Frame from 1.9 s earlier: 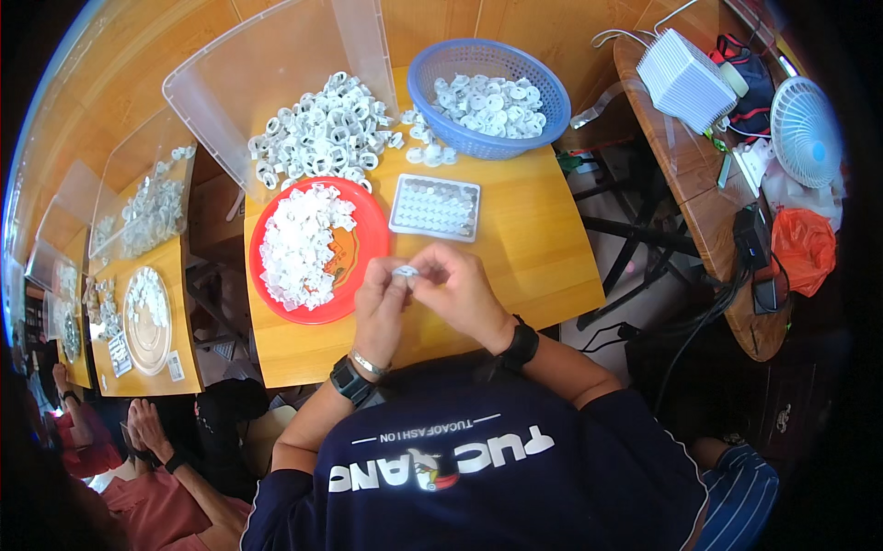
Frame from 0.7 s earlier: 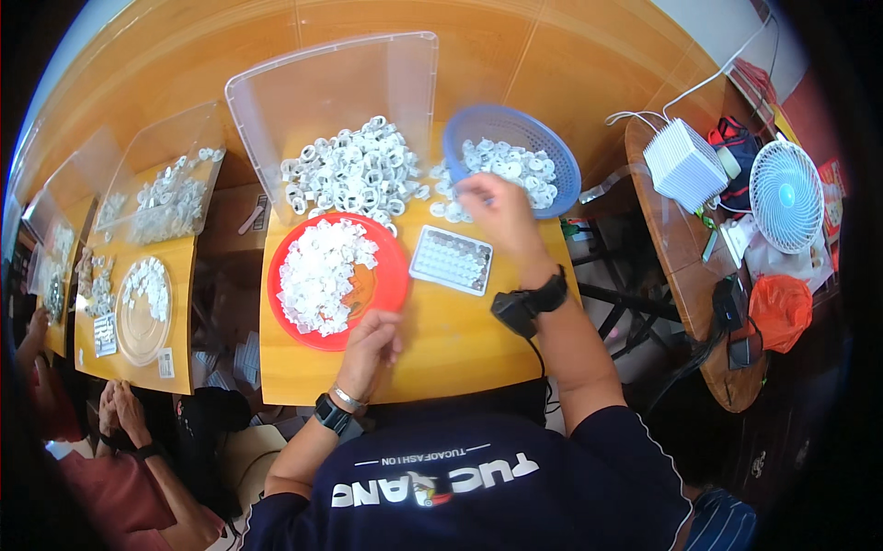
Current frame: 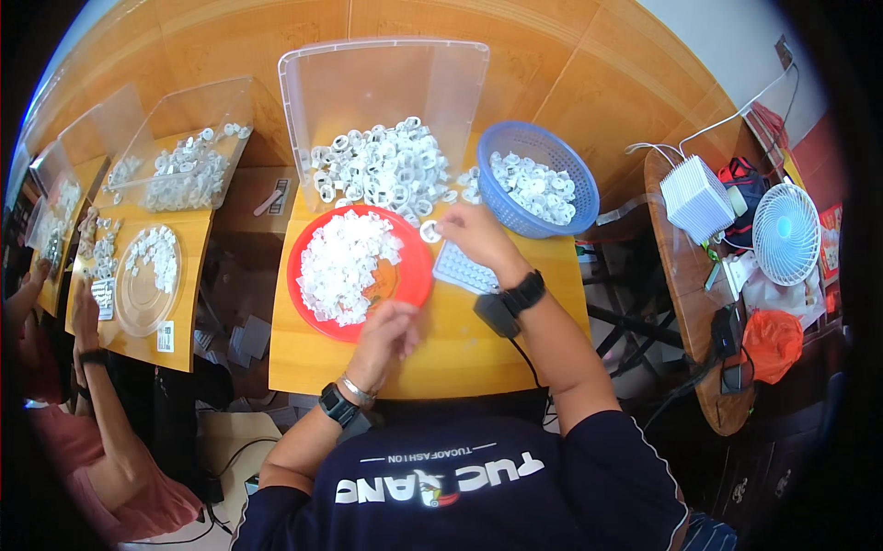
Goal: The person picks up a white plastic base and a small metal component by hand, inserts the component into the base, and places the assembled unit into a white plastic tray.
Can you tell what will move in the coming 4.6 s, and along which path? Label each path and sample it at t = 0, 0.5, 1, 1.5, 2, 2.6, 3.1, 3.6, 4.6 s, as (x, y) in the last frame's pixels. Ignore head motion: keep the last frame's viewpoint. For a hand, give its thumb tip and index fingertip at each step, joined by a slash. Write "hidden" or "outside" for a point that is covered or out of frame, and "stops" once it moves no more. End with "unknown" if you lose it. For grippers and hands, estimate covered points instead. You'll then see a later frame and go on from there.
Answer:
round white plastic base: (430, 231) (431, 316) (429, 320) (427, 323) (430, 331) (425, 319) (428, 321) (439, 329) (448, 351)
left hand: (404, 314)/(415, 313) (414, 303)/(434, 307) (425, 321)/(446, 317) (412, 311)/(432, 302) (420, 313)/(443, 305) (407, 314)/(422, 310) (411, 316)/(427, 313) (420, 317)/(438, 320) (438, 335)/(447, 340)
right hand: (437, 228)/(444, 231) (444, 308)/(448, 307) (420, 312)/(422, 311) (423, 305)/(420, 305) (426, 310)/(419, 307) (502, 286)/(502, 283) (499, 279)/(505, 276) (487, 304)/(485, 299) (465, 344)/(466, 341)

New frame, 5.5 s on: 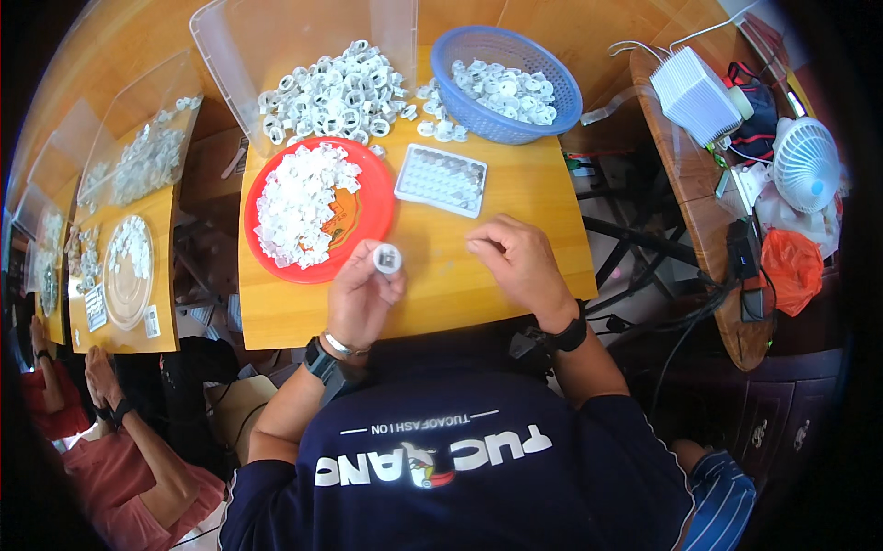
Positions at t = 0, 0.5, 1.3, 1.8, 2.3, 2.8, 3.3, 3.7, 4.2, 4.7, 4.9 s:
round white plastic base: (388, 259) (386, 260) (401, 260) (402, 264) (406, 270) (409, 274) (408, 277) (410, 275) (405, 269) stops
left hand: (372, 253)/(386, 254) (369, 254)/(380, 254) (383, 252)/(399, 253) (387, 254)/(398, 257) (394, 260)/(405, 264) (397, 264)/(410, 270) (397, 265)/(409, 272) (402, 263)/(413, 271) (394, 257)/(404, 264) (386, 256)/(399, 261) (383, 256)/(398, 260)
right hand: (476, 246)/(475, 242) (477, 250)/(479, 247) (419, 254)/(423, 251) (417, 262)/(422, 261) (416, 269)/(422, 269) (418, 271)/(423, 269) (412, 275)/(419, 268) (414, 270)/(418, 268) (410, 265)/(411, 262) (407, 261)/(407, 259) (414, 258)/(410, 256)

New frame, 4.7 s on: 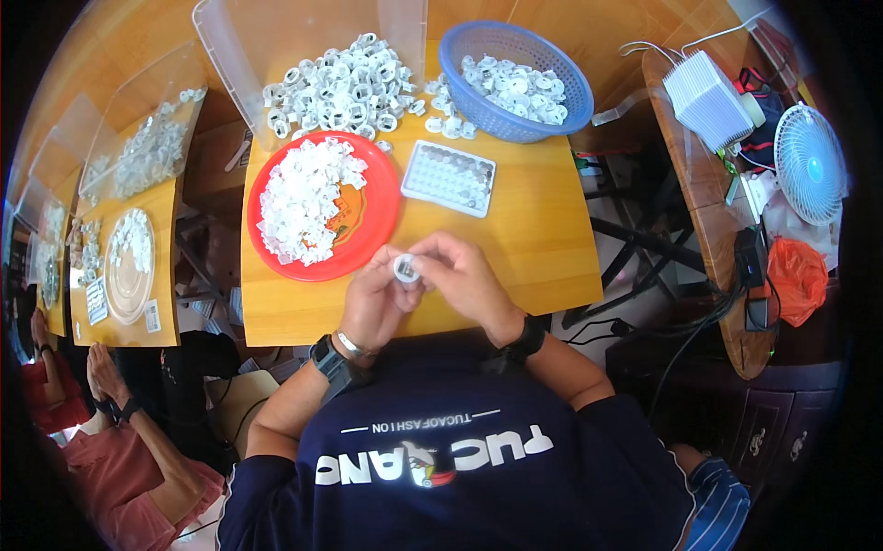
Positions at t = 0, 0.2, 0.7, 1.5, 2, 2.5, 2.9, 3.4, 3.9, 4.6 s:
round white plastic base: (406, 269) (405, 268) (402, 268) (404, 273) (385, 259) (322, 281) (326, 282) (329, 281) (338, 263) (379, 266)
small white plastic cover: hidden hidden hidden hidden hidden hidden hidden hidden (352, 226) (380, 263)
left hand: (390, 256)/(404, 261) (387, 256)/(402, 260) (389, 260)/(398, 261) (399, 255)/(407, 258) (373, 252)/(385, 254) (302, 275)/(315, 278) (304, 275)/(320, 276) (306, 275)/(322, 276) (316, 256)/(332, 256) (359, 257)/(373, 257)
right hand: (412, 261)/(411, 259) (418, 258)/(415, 256) (419, 256)/(416, 246) (408, 254)/(410, 256) (393, 269)/(392, 260) (334, 207)/(327, 191) (366, 224)/(359, 224) (359, 232)/(364, 222) (359, 215)/(354, 216) (389, 254)/(387, 254)

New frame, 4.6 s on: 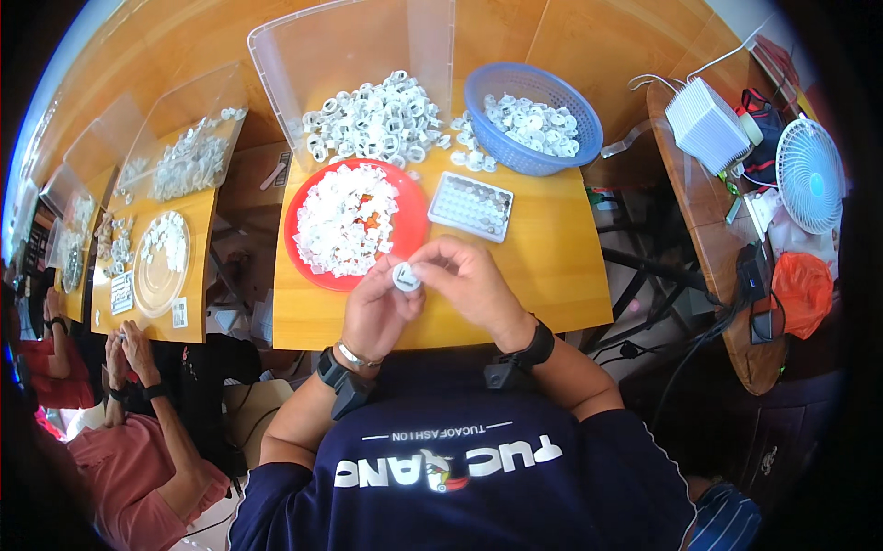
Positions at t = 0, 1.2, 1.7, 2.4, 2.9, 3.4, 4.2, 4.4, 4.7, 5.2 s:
round white plastic base: (406, 277) (415, 283) (417, 280) (412, 270) (421, 283) (423, 300) (430, 274) stops
small white plastic cover: (407, 274) (417, 283) (419, 280) (413, 270) (422, 283) (424, 298) (430, 272) stops
left hand: (388, 269)/(401, 269) (399, 272)/(412, 275) (407, 270)/(416, 275) (398, 263)/(408, 261) (410, 270)/(417, 273) (417, 283)/(420, 285) (427, 277)/(426, 272) (418, 269)/(417, 264) (418, 267)/(418, 261) (421, 267)/(424, 269)
right hand: (415, 266)/(413, 266) (419, 281)/(426, 276) (418, 275)/(428, 271) (419, 269)/(428, 269) (432, 278)/(438, 277) (434, 295)/(440, 289) (441, 270)/(440, 270) (436, 273)/(436, 272) (434, 269)/(435, 267) (437, 271)/(442, 267)

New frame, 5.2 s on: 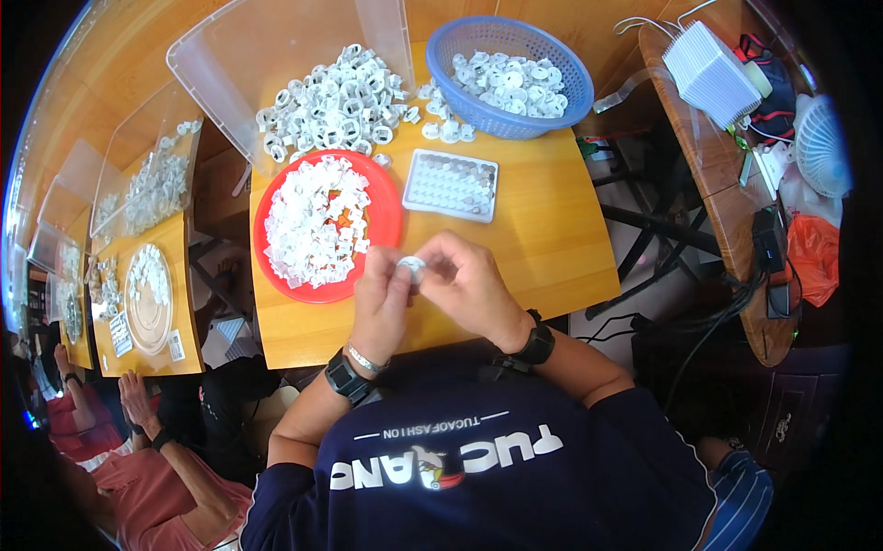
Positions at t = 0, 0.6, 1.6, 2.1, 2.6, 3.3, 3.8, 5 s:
round white plastic base: hidden hidden hidden (381, 170) (395, 270) (395, 285) (377, 257) (401, 225)
left hand: (402, 266)/(406, 267) (394, 264)/(399, 262) (380, 276)/(388, 267) (367, 269)/(373, 250) (383, 286)/(397, 244) (389, 308)/(408, 265) (364, 260)/(378, 233) (381, 227)/(400, 217)
right hand: (419, 270)/(425, 265) (411, 275)/(415, 262) (394, 157)/(387, 151) (394, 167)/(386, 164) (416, 252)/(389, 264) (405, 270)/(388, 290) (400, 273)/(391, 283) (475, 199)/(476, 196)

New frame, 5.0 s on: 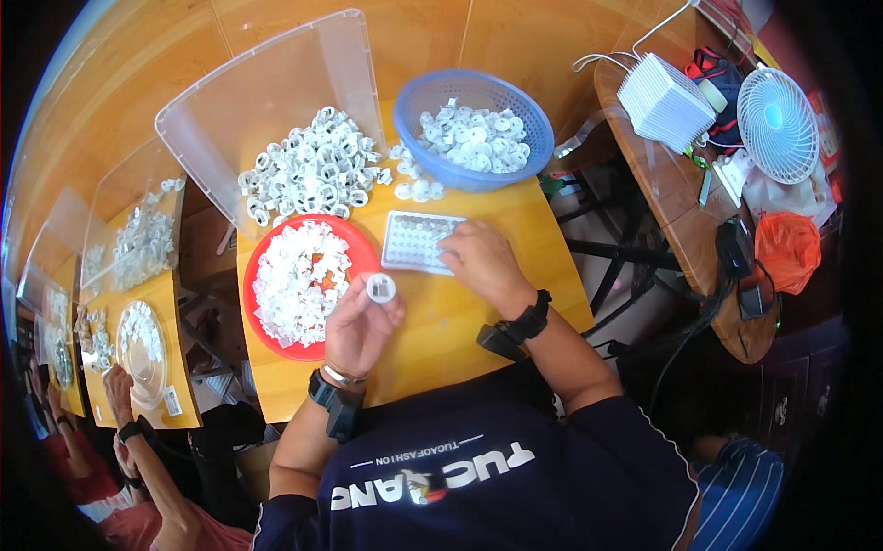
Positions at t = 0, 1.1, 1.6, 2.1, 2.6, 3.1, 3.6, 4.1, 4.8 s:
round white plastic base: (381, 288) (373, 252) (376, 256) (384, 262) (376, 259) stops
white plastic button cell tray: (422, 242) (422, 242) (422, 242) (422, 242) (422, 242) (422, 242) (424, 248) (421, 246) (406, 232)
left hand: (363, 292)/(380, 281) (358, 255)/(372, 246) (362, 256)/(374, 251) (369, 260)/(377, 258) (361, 259)/(371, 254) (364, 260)/(375, 256) (351, 258)/(364, 252) stops
right hand: (447, 256)/(448, 252) (387, 248)/(386, 243) (386, 255)/(390, 251) (387, 255)/(392, 255) (382, 253)/(385, 252) (401, 237)/(405, 241) (444, 217)/(443, 219) (439, 215)/(439, 216) (423, 203)/(422, 201)

